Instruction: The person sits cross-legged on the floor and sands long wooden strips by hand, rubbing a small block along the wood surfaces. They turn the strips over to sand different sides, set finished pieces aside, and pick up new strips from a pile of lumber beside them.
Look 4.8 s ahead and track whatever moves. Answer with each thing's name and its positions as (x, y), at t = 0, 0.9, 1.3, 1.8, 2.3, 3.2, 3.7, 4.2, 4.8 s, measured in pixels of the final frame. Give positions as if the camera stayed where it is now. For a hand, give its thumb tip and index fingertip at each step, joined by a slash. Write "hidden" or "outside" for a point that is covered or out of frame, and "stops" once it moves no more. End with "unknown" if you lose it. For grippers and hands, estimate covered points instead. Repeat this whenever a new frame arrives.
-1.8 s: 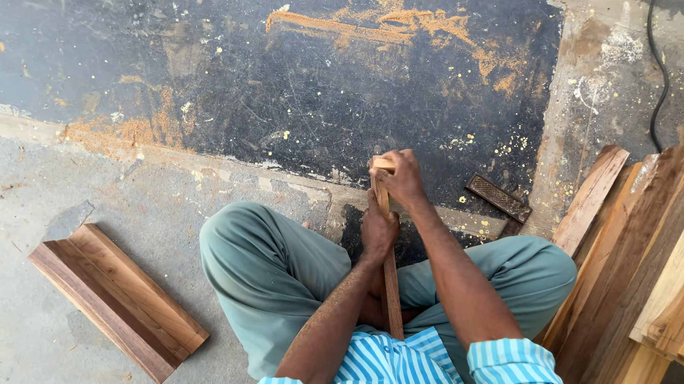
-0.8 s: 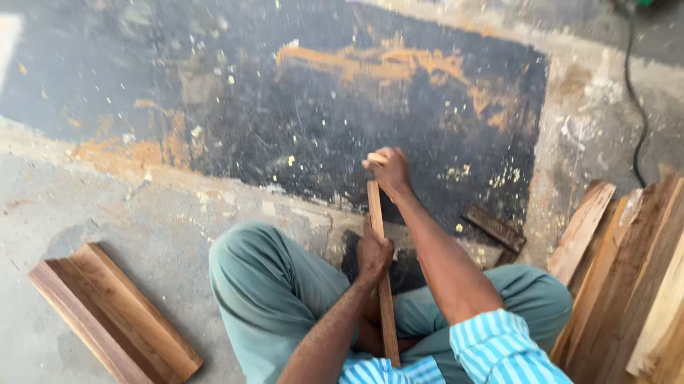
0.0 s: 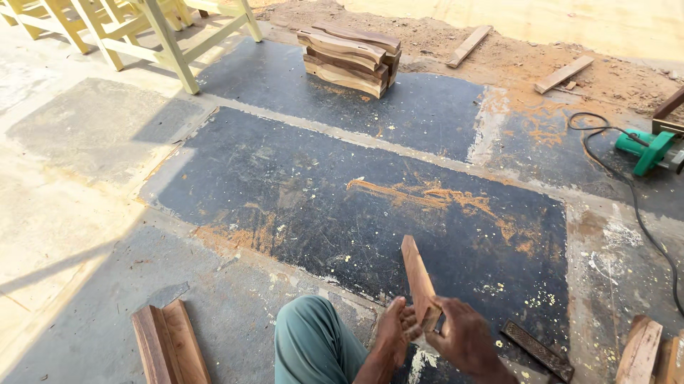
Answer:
small wooden sanding block: (440, 323) (412, 372) (409, 353) (405, 345) (436, 324) (434, 308) (416, 312) (421, 332) (420, 305)
brown wooden strip: (420, 283) (408, 302) (408, 300) (404, 299) (402, 302) outside outside outside outside
left hand: (407, 302)/(400, 297) (395, 328)/(417, 339) (395, 329)/(418, 342) (391, 330)/(416, 349) (392, 325)/(411, 339) (435, 355)/(410, 333) (434, 359)/(410, 341) (439, 359)/(419, 348) (436, 369)/(412, 345)
right hand: (426, 332)/(433, 296) (391, 375)/(410, 360) (391, 371)/(412, 353) (389, 363)/(408, 350) (417, 318)/(424, 318) (417, 308)/(430, 305) (395, 302)/(411, 292) (403, 332)/(416, 323) (404, 313)/(418, 305)

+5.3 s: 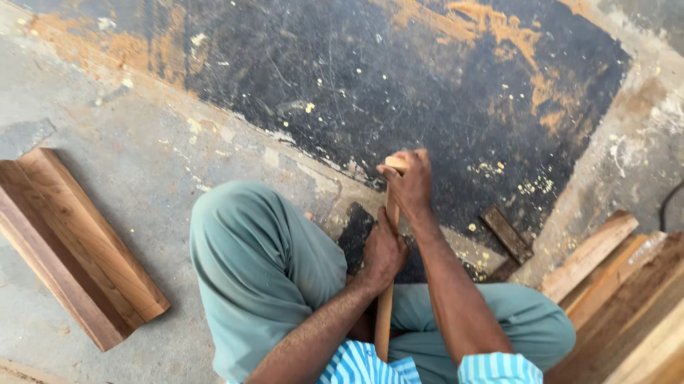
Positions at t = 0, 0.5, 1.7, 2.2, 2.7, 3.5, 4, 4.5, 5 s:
small wooden sanding block: (395, 163) (397, 161) (401, 164) (398, 167) (428, 146) (444, 141) (424, 309) (407, 298) (395, 305)
brown wooden strip: (388, 261) (388, 262) (389, 266) (387, 269) (388, 265) (388, 262) (393, 249) (378, 244) (363, 251)
left hand: (399, 234)/(380, 206) (404, 232)/(380, 207) (402, 229)/(382, 204) (402, 229)/(383, 206) (399, 234)/(381, 206) (399, 229)/(381, 201) (412, 213)/(383, 173) (356, 209)/(397, 188) (355, 243)/(370, 209)
right hand: (375, 176)/(394, 164) (377, 164)/(392, 156) (379, 178)/(399, 165) (384, 177)/(398, 167) (401, 148)/(418, 142) (427, 131)/(442, 128) (412, 283)/(400, 251) (384, 307)/(379, 263) (376, 309)/(367, 264)

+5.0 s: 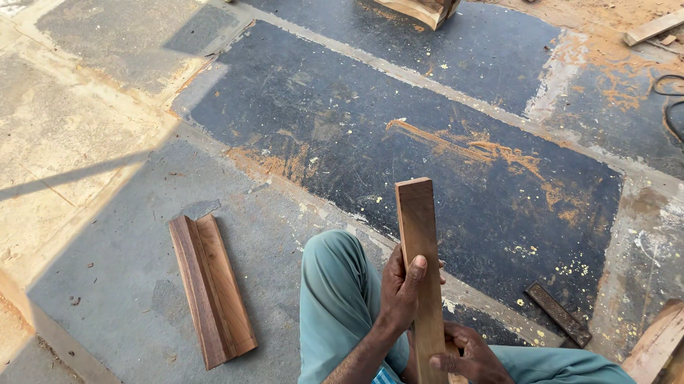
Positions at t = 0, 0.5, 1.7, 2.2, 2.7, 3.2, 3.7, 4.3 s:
small wooden sanding block: (454, 363) (429, 328) hidden hidden hidden outside (459, 332) (425, 324)
brown wooden strip: (423, 286) (268, 261) (218, 282) (221, 288) stops
pale cream wooden strip: (657, 343) (657, 343) (657, 343) (657, 343) (668, 352) (512, 268) (416, 259) (424, 269)
left hand: (420, 256)/(427, 247) (283, 249)/(247, 234) (211, 254)/(171, 258) (221, 249)/(167, 242) unknown
right hand: (436, 358)/(425, 327) (406, 316)/(406, 292) unknown

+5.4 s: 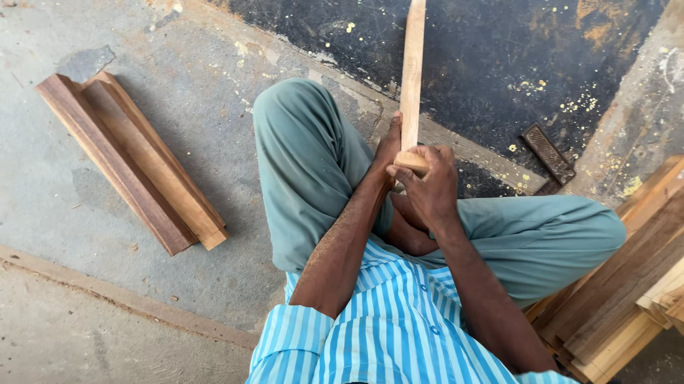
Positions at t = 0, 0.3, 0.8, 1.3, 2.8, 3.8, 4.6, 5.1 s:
small wooden sanding block: (411, 162) (410, 157) (407, 173) (408, 139) (481, 136) (420, 105) (483, 110) hidden
pale cream wooden strip: (411, 91) (408, 93) (405, 95) (403, 98) (418, 187) (415, 193) (423, 175) (455, 5)
left hand: (396, 109)/(419, 131) (389, 114)/(414, 133) (388, 108)/(412, 129) (385, 109)/(415, 120) (436, 139)/(408, 115) (433, 144)/(409, 124) (439, 122)/(418, 105) (446, 53)/outside
right hand: (384, 179)/(409, 164) (383, 174)/(409, 157) (382, 174)/(406, 155) (383, 157)/(407, 139) (469, 126)/(467, 123) (396, 98)/(415, 83) (478, 61)/(469, 79) unknown

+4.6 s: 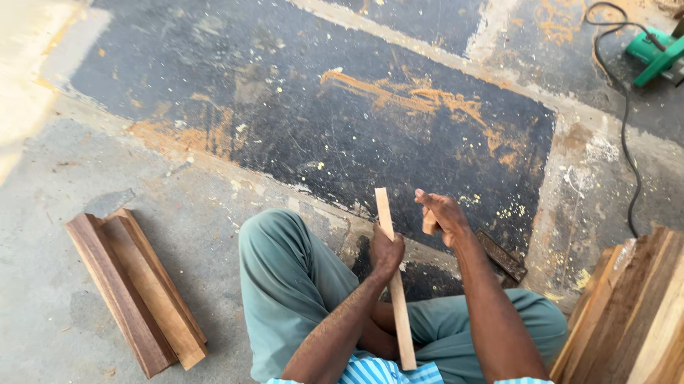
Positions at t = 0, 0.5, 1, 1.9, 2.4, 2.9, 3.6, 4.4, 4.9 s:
small wooden sanding block: (430, 222) hidden hidden (373, 271) (371, 244) (372, 245) (430, 234) (404, 196) (402, 204)
pale cream wooden strip: (395, 279) (391, 154) (360, 202) (370, 205) (369, 201) (368, 198) (392, 226) (400, 282) (405, 291)
left hand: (400, 232)/(382, 219) (391, 183)/(357, 149) (352, 196)/(378, 204) (359, 222)/(383, 232) (358, 219)/(382, 231) (358, 219)/(382, 228) (380, 250)/(400, 269) (411, 254)/(391, 224) (413, 263)/(392, 232)

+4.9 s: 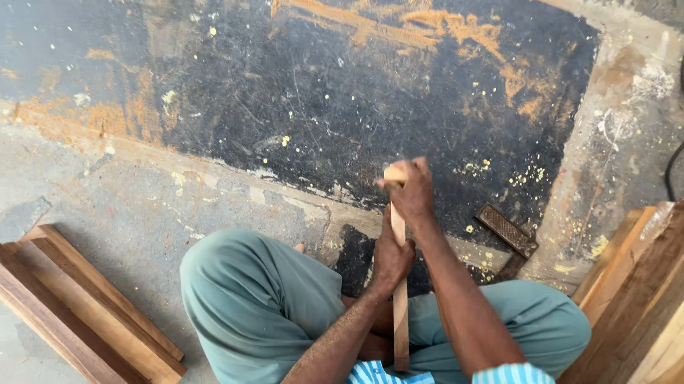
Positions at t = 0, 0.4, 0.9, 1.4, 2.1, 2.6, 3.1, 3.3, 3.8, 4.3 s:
small wooden sanding block: (394, 174) (395, 159) (438, 134) (367, 294) (345, 281) (471, 361) outside outside outside (391, 332)
pale cream wooden strip: (400, 272) (403, 263) (402, 254) (312, 192) (110, 276) (99, 279) hidden hidden hidden (85, 310)
yellowish wooden strip: hidden hidden hidden hidden hidden hidden outside outside outside (366, 187)
left hand: (409, 241)/(384, 203) (409, 235)/(388, 201) (409, 229)/(386, 194) (331, 198)/(251, 169) (125, 267)/(41, 278) (115, 262)/(23, 274) unknown
right hand: (379, 173)/(393, 156) (375, 174)/(391, 155) (414, 126)/(424, 125) (332, 287)/(331, 242) (315, 267)/(312, 232) (385, 213)/(384, 190) outside/(614, 380) outside outside (383, 280)/(375, 272)

